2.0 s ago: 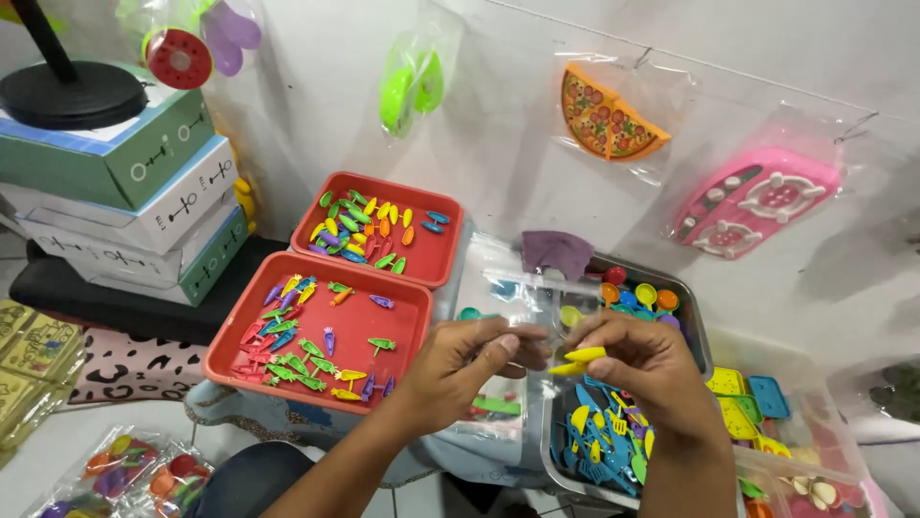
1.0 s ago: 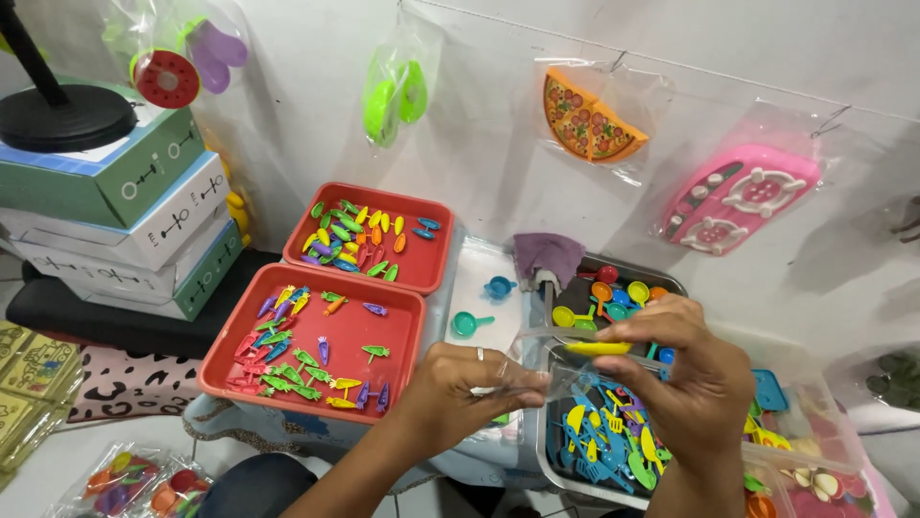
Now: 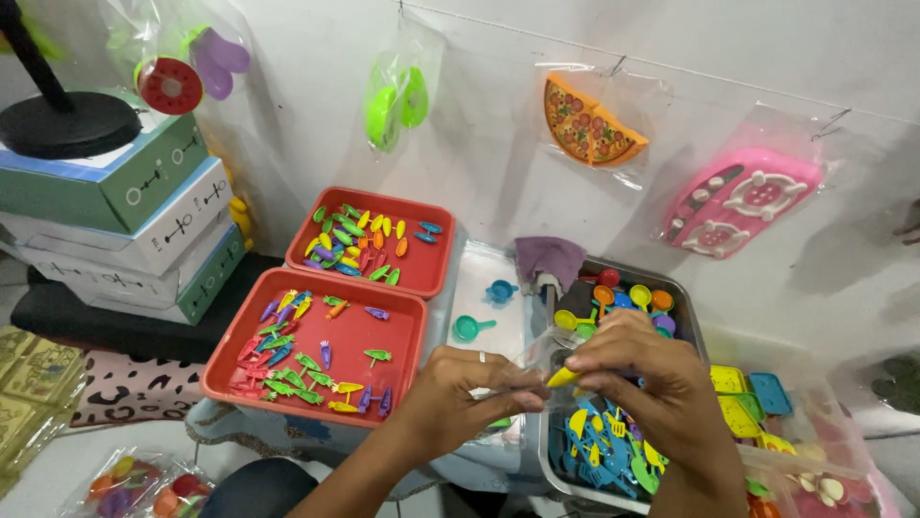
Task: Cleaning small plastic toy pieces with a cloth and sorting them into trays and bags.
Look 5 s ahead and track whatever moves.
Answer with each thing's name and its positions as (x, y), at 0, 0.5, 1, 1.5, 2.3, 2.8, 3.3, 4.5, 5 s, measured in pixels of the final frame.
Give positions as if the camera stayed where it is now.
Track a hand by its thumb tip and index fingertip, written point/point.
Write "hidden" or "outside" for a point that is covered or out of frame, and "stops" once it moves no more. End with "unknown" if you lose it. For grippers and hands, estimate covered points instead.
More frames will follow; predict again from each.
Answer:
clear plastic bag with green toy grill: (535, 377) (526, 366) (504, 351) (534, 331) (529, 317) (514, 328) (503, 329) (479, 357) (472, 358)
pair of yellow toy pieces: (563, 376) (553, 358) (551, 333) (537, 348) (530, 347) (523, 351) (511, 353) (488, 411) (480, 410)
left hand: (536, 406)/(545, 388) (516, 368)/(529, 350) (508, 409)/(518, 336) (512, 380)/(521, 368) (505, 389)/(511, 369) (504, 386)/(507, 370) (496, 387)/(508, 333) (479, 312)/(490, 295) (488, 315)/(497, 303)
right hand: (578, 388)/(576, 375) (593, 359)/(599, 286) (550, 346)/(554, 329) (570, 321)/(559, 305) (548, 328)/(539, 322) (537, 335)/(533, 326) (530, 350)/(536, 342) (503, 352)/(485, 344) (508, 327)/(512, 316)

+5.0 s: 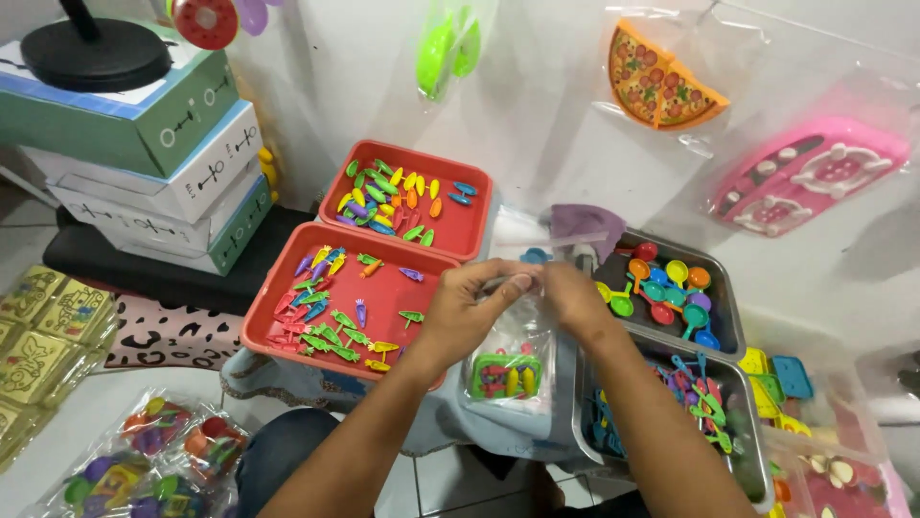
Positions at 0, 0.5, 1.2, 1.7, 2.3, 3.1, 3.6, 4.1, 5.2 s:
clear plastic bag with green toy grill: (513, 328) (509, 335) (565, 344) (554, 351) (520, 333) (530, 310) (530, 314) (556, 298) (576, 233)
pair of yellow toy pieces: (520, 381) (514, 391) (535, 389) (532, 386) hidden hidden hidden (525, 360) (524, 331)
teal toy frying pan: hidden (634, 220) (624, 312) (596, 329) (536, 307) (534, 303) (542, 311) (560, 313) (535, 291)
left hand: (532, 284)/(542, 273) (536, 292)/(539, 280) (573, 344)/(584, 316) (573, 347)/(582, 313) (528, 291)/(533, 276) (535, 286)/(543, 262) (545, 342)/(531, 231) (539, 331)/(545, 312) (524, 316)/(523, 273)
right hand: (536, 297)/(539, 286) (669, 242)/(663, 227) (660, 318)/(674, 308) (616, 334)/(618, 314) (540, 350)/(540, 292) (528, 346)/(522, 317) (546, 332)/(546, 302) (587, 294)/(587, 273) (567, 297)/(575, 275)

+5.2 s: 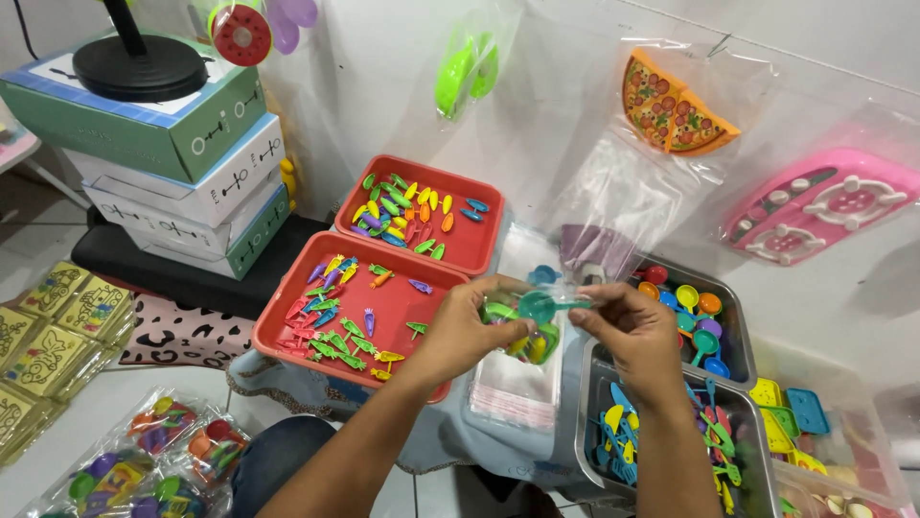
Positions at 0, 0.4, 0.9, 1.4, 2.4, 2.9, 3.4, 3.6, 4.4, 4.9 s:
clear plastic bag with green toy grill: (582, 252) (574, 268) (575, 265) (560, 281) (554, 315) (548, 307) (548, 305) (547, 300) (556, 306) (560, 314)
teal toy frying pan: (539, 307) (528, 305) (534, 312) (523, 308) (533, 313) (534, 309) (536, 310) (534, 311) (544, 326) (545, 332)
left hand: (527, 331)/(529, 289) (525, 327)/(524, 284) (528, 338)/(531, 302) (530, 336)/(533, 311) (535, 339)/(538, 308) (517, 290)/(541, 294) (523, 290)/(529, 285) (526, 291)/(528, 286) (532, 322)/(534, 293) (535, 323)/(535, 296)
right hand: (571, 315)/(580, 294) (567, 325)/(573, 313) (588, 313)/(589, 310) (592, 306)/(591, 296) (563, 334)/(566, 324) (582, 309)/(580, 301) (572, 300)/(569, 293) (560, 309)/(563, 292) (562, 321)/(567, 311) (554, 333)/(558, 309)

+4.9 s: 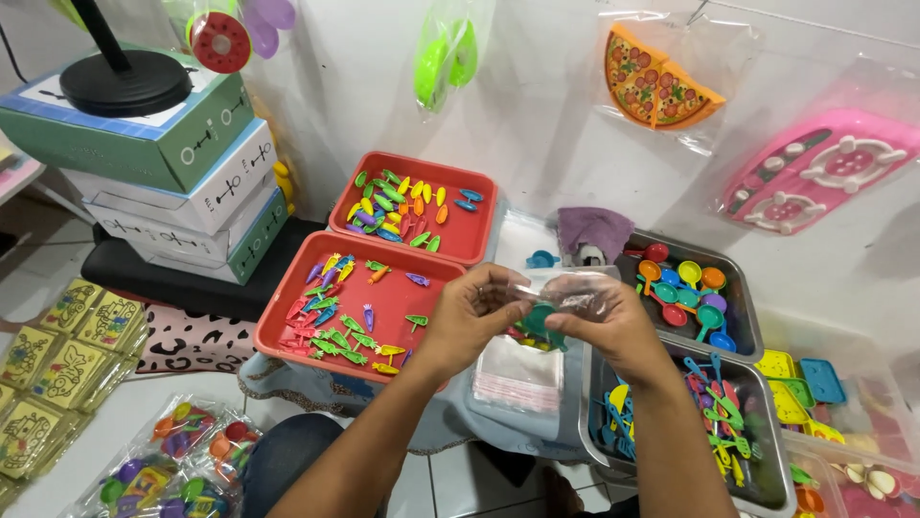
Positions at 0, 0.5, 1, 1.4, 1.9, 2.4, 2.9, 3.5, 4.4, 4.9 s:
clear plastic bag with green toy grill: (553, 302) (527, 314) (523, 314) (511, 317) (568, 366) (548, 370) (538, 372) (522, 315) (585, 296) (553, 244)
pair of yellow toy pieces: hidden hidden hidden hidden hidden hidden hidden hidden (541, 373) (551, 342)
teal toy frying pan: (539, 321) (517, 361) (514, 366) (497, 350) (526, 410) (518, 405) (512, 411) (503, 357) hidden hidden
blue toy pot: (542, 260) (542, 260) (555, 250) (563, 243) (667, 332) (576, 315) (552, 322) (521, 315) (544, 335) (538, 301)
left hand: (529, 312)/(527, 286) (519, 286)/(529, 270) (532, 291)/(545, 281) (531, 295)/(540, 284) (579, 345)/(588, 321) (564, 343)/(568, 313) (570, 355)/(576, 321) (515, 295)/(528, 269) (537, 361)/(544, 307) (513, 302)/(519, 274)
right hand: (549, 321)/(552, 297) (528, 359)/(512, 333) (555, 261)/(560, 237) (579, 248)/(577, 237) (679, 343)/(717, 315) (587, 334)/(606, 316) (572, 339)/(579, 323) (576, 309)/(574, 298) (665, 265)/(656, 269) (566, 321)/(569, 269)

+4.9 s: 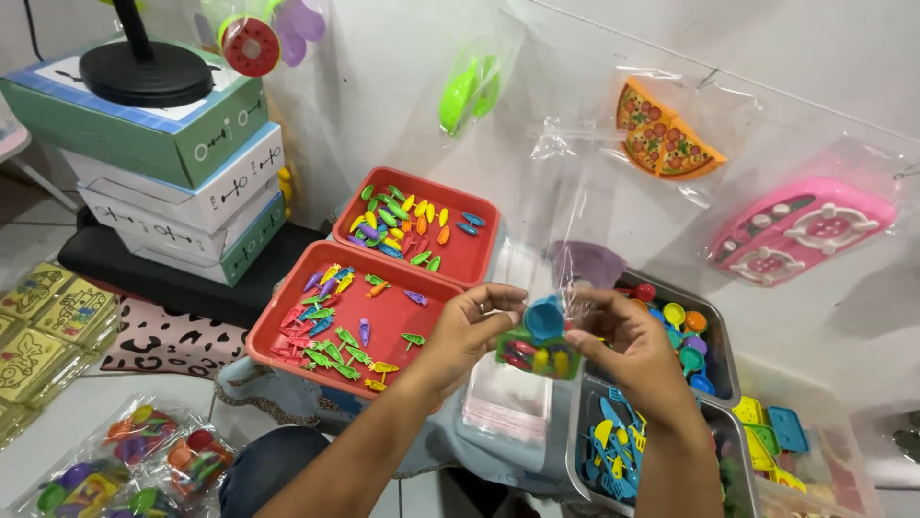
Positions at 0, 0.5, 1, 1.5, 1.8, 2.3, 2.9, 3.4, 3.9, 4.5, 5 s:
clear plastic bag with green toy grill: (561, 266) (562, 270) (561, 275) (556, 283) (559, 276) (570, 268) (558, 263) (550, 260) (557, 284) (555, 281) (523, 319)
pair of yellow toy pieces: (551, 361) (562, 367) (559, 372) (557, 378) (566, 357) (562, 345) (548, 346) (536, 347) (546, 359) (523, 367) (516, 360)
teal toy frying pan: hidden hidden hidden hidden hidden hidden (570, 326) (547, 304) (580, 312) (560, 324) (533, 324)
blue toy pot: (543, 319) (546, 318) (546, 320) (546, 325) (548, 308) (543, 298) (540, 295) (522, 282) (552, 294) (526, 307) (507, 312)
left hand: (517, 319)/(523, 292) (527, 326)/(533, 302) (524, 331)/(528, 307) (542, 361)/(535, 301) (551, 356)/(536, 287) (531, 334)/(534, 296) (530, 325)/(533, 297) (519, 311)/(513, 296) (536, 334)/(531, 295) (541, 337)/(526, 292) (520, 301)/(524, 282)
right hand: (567, 342)/(573, 292) (566, 326)/(562, 306) (557, 343)/(554, 306) (554, 349)/(571, 276) (559, 330)/(566, 273) (569, 315)/(564, 295) (533, 332)/(562, 285) (531, 336)/(551, 277) (547, 329)/(552, 302) (532, 337)/(540, 313) (540, 324)/(539, 300)

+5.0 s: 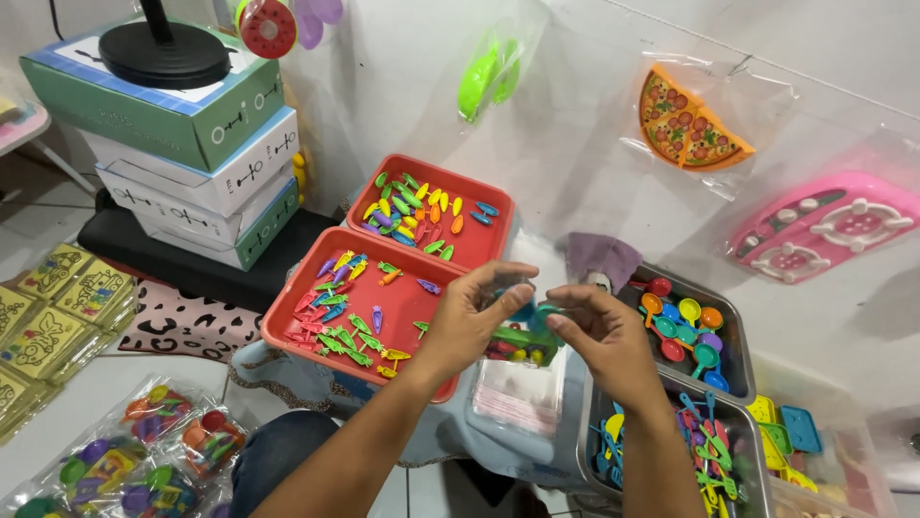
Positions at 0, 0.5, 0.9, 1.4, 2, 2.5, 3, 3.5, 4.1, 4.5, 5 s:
clear plastic bag with green toy grill: (535, 314) (538, 302) (566, 270) (577, 257) (583, 264) (571, 280) (581, 263) (566, 284) (550, 301) (570, 327) (554, 302)
pair of yellow toy pieces: (528, 355) (534, 354) (539, 352) (535, 353) (530, 353) hidden hidden hidden hidden (582, 371) (563, 350)
teal toy frying pan: (545, 319) (532, 332) (555, 320) (546, 320) (561, 314) (564, 322) (562, 327) (556, 330) (561, 327) (579, 344) (568, 300)
blue toy pot: (519, 307) (507, 309) (528, 299) (519, 295) (526, 294) (534, 308) (530, 323) (525, 321) (525, 318) (547, 336) (531, 305)
left hand: (532, 295)/(537, 277) (546, 315)/(540, 285) (533, 341)/(541, 287) (533, 329)/(532, 280) (536, 327)/(532, 287) (544, 317)/(552, 291) (536, 298)/(553, 291) (529, 294)/(538, 284) (529, 286)/(520, 281) (550, 318)/(520, 285) (559, 337)/(550, 320)
right hand: (551, 319)/(551, 294) (525, 341)/(535, 303) (555, 323)/(560, 295) (551, 327)/(545, 302) (553, 325)/(549, 301) (576, 307)/(573, 295) (584, 314)/(577, 307) (600, 317)/(593, 306) (595, 315)/(602, 299) (608, 317)/(611, 311) (720, 287)/(635, 270)

